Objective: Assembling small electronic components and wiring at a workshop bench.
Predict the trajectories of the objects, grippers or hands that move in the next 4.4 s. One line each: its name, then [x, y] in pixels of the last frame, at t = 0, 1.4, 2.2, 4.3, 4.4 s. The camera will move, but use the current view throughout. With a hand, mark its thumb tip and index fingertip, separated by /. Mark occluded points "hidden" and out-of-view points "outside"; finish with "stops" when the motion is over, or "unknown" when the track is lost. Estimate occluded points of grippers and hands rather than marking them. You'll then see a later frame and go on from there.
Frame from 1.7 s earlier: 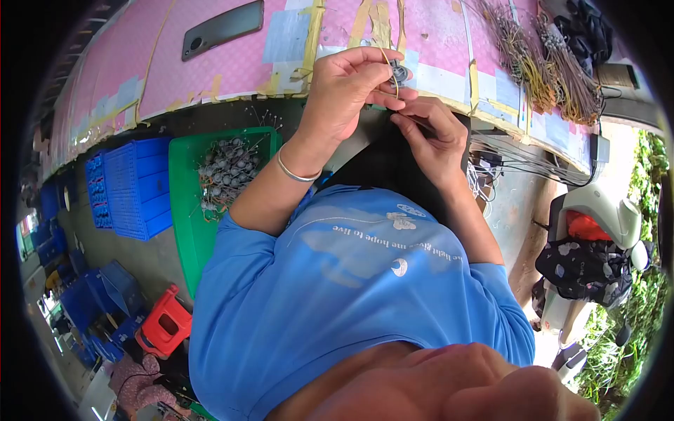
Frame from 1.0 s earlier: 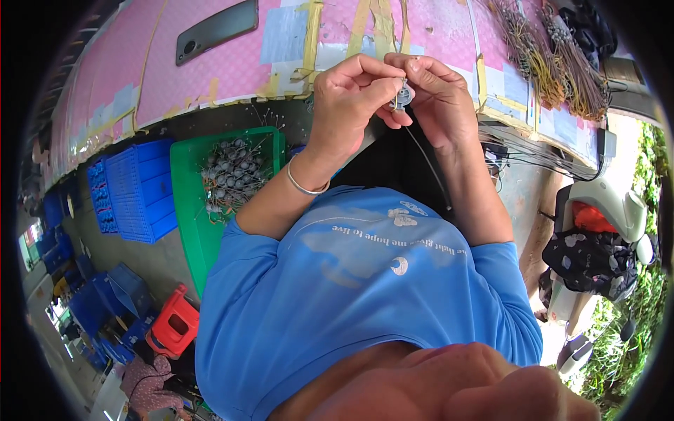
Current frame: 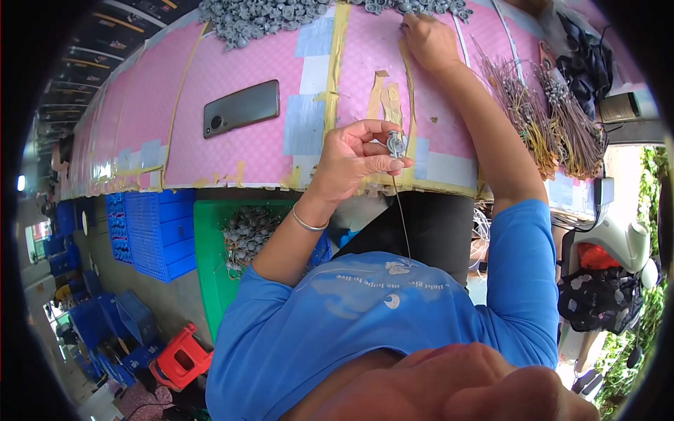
gray round plastic housing: [396, 144] [410, 180] [404, 170] hidden hidden
thin wire with brass spring: [394, 181] [409, 212] [396, 210] hidden hidden
gray domed plastic cap: [404, 25] [416, 179] [407, 168] hidden hidden
left hand: [398, 160]/[397, 128] [405, 193]/[414, 161] [397, 184]/[394, 166] [357, 33]/[356, 28] [360, 34]/[359, 28]
right hand: [405, 27]/[407, 24] [424, 176]/[418, 158] [436, 156]/[424, 146] [520, 123]/[504, 120] [518, 126]/[504, 124]

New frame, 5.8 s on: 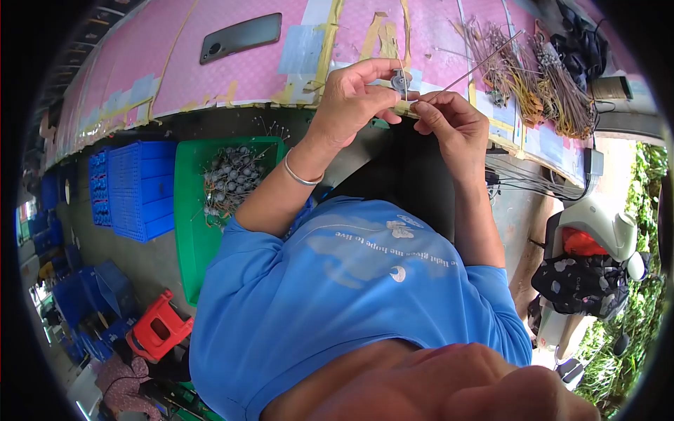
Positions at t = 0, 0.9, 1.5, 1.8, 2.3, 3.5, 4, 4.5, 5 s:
gray round plastic housing: [400, 81] [407, 110] [405, 95] [383, 67] [387, 75] [394, 102] [401, 96] [405, 86] [391, 109]
thin wire with brass spring: [421, 100] [413, 143] [407, 105] [390, 109] [394, 106] hidden [414, 120] [405, 129] [394, 140]
gray domed plastic cap: outside outside outside outside hidden [402, 99] [405, 95] [408, 84] [394, 108]
left hand: [400, 92]/[406, 67] [401, 98]/[412, 94] [403, 100]/[407, 77] [382, 81]/[386, 58] [385, 88]/[391, 66] [397, 117]/[398, 88] [394, 112]/[405, 80] [413, 108]/[409, 75] [388, 122]/[383, 101]
right hand: [424, 104]/[421, 102] [422, 90]/[409, 83] [410, 76]/[401, 75] [391, 28]/[385, 22] [367, 4]/[371, 4] [408, 113]/[409, 99] [419, 98]/[410, 89] [419, 84]/[405, 74] [407, 118]/[404, 98]

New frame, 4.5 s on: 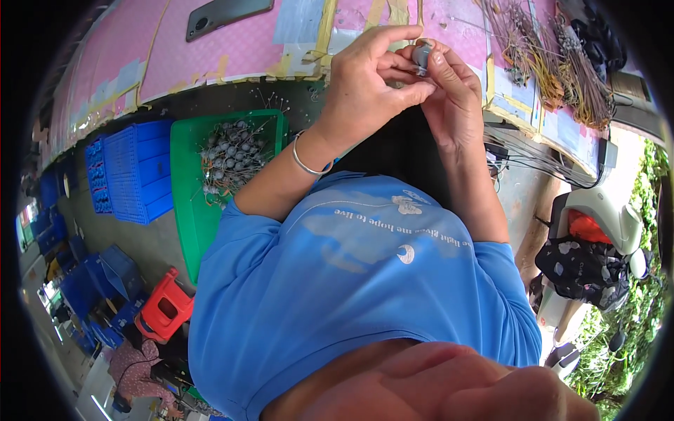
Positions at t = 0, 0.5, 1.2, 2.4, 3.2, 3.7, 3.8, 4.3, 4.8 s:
gray round plastic housing: [419, 57] [404, 83] [366, 94] hidden hidden hidden hidden hidden hidden
thin wire with brass spring: [418, 105] [406, 117] [349, 95] hidden hidden hidden hidden hidden hidden
gray domed plastic cap: [423, 56] [408, 82] [369, 93] hidden hidden hidden hidden hidden hidden
thin wire with brass spring: hidden hidden hidden hidden [530, 84] [469, 45] [482, 49] [488, 61] [469, 64]
left hand: [428, 82]/[424, 45] [400, 97]/[395, 74] [354, 106]/[352, 84] outside outside outside outside outside [414, 50]/[421, 35]
right hand: [435, 55]/[419, 43] [421, 93]/[418, 70] [394, 85]/[381, 73] [520, 65]/[523, 55] [521, 93]/[533, 89] [469, 63]/[475, 49] [478, 62]/[486, 50] [477, 71]/[487, 60] [463, 70]/[470, 52]

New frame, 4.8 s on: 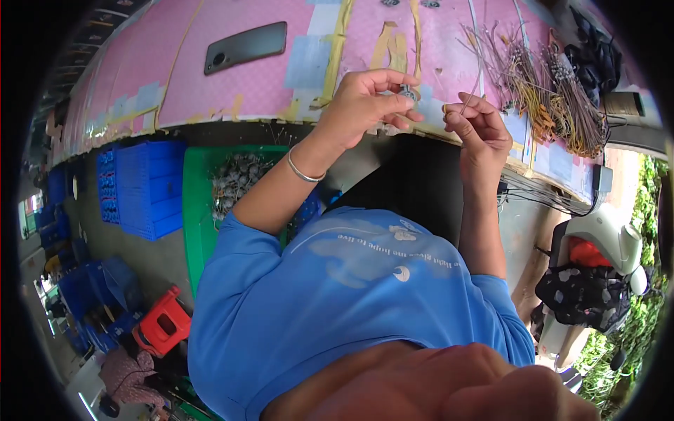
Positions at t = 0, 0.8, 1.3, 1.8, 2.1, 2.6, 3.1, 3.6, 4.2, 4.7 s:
gray round plastic housing: [409, 95] [396, 121] [411, 155] [414, 137] [401, 120] [399, 120] [387, 110] [397, 134] [419, 132] [403, 124]
thin wire with brass spring: [461, 109] [396, 136] [419, 182] [415, 148] [425, 152] [423, 150] [413, 141] hidden hidden [422, 118]
gray domed plastic cap: [430, 3] [430, 3] [430, 3] [430, 3] [430, 3] [441, 16] [395, 59] [399, 142] [421, 138] [403, 134]
left hand: [410, 98]/[417, 83] [391, 114]/[404, 106] [406, 143]/[418, 138] [412, 156]/[417, 119] [400, 138]/[401, 104] [402, 138]/[399, 108] [391, 129]/[385, 98] [402, 150]/[402, 120] [419, 150]/[426, 117] [402, 141]/[394, 115]
right hand: [455, 116]/[463, 97] [414, 140]/[419, 128] [438, 124]/[424, 125] [415, 108]/[406, 105] [435, 12]/[438, 11] [450, 16]/[450, 14] [413, 66]/[413, 46] [415, 145]/[413, 130] [434, 127]/[417, 116] [434, 123]/[429, 110]

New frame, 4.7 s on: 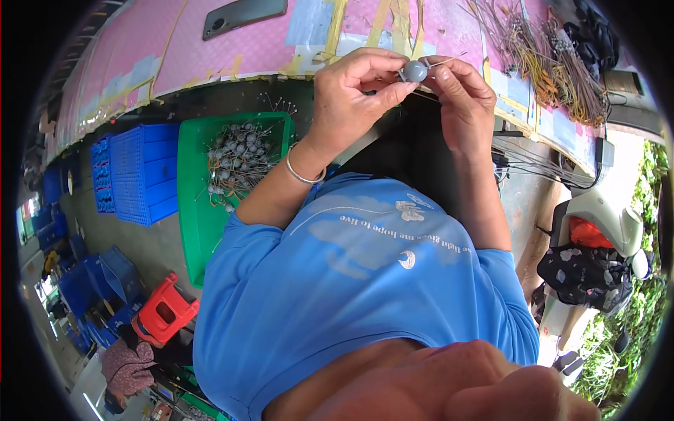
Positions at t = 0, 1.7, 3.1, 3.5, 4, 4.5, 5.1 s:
gray round plastic housing: hidden hidden [421, 58] [406, 56] [431, 92] [429, 83] [400, 66]
thin wire with brass spring: hidden hidden [425, 82] [420, 85] [426, 129] [443, 107] [416, 99]
left hand: [411, 88]/[403, 62] [261, 0]/outside [420, 71]/[426, 49] [401, 55]/[410, 44] [425, 82]/[436, 77] [427, 94]/[433, 68] [399, 83]/[403, 58]
right hand: [443, 73]/[437, 60] [523, 65]/[527, 61] [442, 75]/[437, 77] [432, 88]/[429, 89] [441, 66]/[425, 59] [437, 60]/[423, 59] outside

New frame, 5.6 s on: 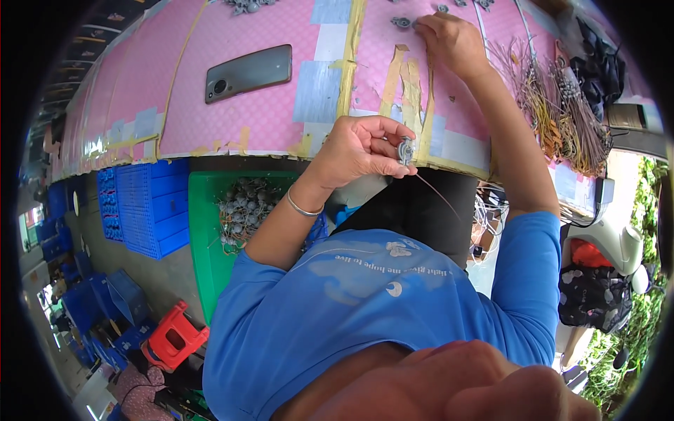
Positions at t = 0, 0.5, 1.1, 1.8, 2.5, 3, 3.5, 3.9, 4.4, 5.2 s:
gray round plastic housing: [405, 152] [389, 137] [410, 162] [447, 160] [421, 190] [393, 192] hidden hidden hidden hidden
thin wire with brass spring: [424, 181] [413, 159] hidden hidden [438, 188] [388, 223] hidden hidden hidden hidden
gray domed plastic cap: [417, 24] [409, 104] [419, 159] [451, 158] [425, 189] [396, 191] hidden hidden hidden hidden
gray round plastic housing: hidden hidden hidden hidden hidden hidden hidden hidden [352, 2] [397, 140]
thin wire with brass spring: hidden hidden hidden hidden hidden hidden hidden hidden [529, 128] [411, 161]
left hand: [405, 171]/[411, 138] [393, 157]/[390, 121] [412, 172]/[413, 147] [441, 180]/[449, 139] [411, 199]/[415, 183] [379, 210]/[376, 195] [226, 201]/[215, 185] [309, 7]/[309, 2] [352, 8]/outside [392, 141]/[397, 119]
right hand: [422, 25]/[422, 19] [416, 114]/[414, 93] [425, 171]/[424, 155] [460, 157]/[438, 142] [436, 197]/[433, 177] [421, 182]/[407, 169] [517, 123]/[524, 112] [527, 126]/[531, 120] [528, 131]/[524, 130] [428, 163]/[417, 159]

